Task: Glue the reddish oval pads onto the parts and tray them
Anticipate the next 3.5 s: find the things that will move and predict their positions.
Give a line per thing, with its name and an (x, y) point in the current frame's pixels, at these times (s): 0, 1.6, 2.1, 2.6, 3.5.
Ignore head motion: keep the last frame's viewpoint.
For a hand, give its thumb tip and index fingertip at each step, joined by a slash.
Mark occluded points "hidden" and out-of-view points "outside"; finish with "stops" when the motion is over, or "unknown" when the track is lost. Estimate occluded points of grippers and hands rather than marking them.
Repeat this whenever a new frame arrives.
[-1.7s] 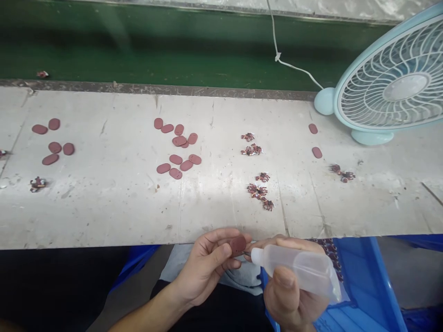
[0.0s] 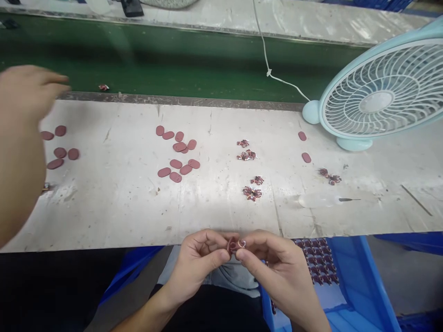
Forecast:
reddish oval pad: (232, 245) (295, 308) (290, 296) hidden hidden
small red and metal part: (238, 245) (297, 307) (292, 296) hidden hidden
reddish oval pad: (176, 177) (176, 177) (188, 182) (221, 195) hidden
right hand: (238, 254)/(238, 250) (293, 309)/(294, 309) (287, 296)/(290, 294) (302, 282)/(301, 279) (347, 199)/(323, 187)

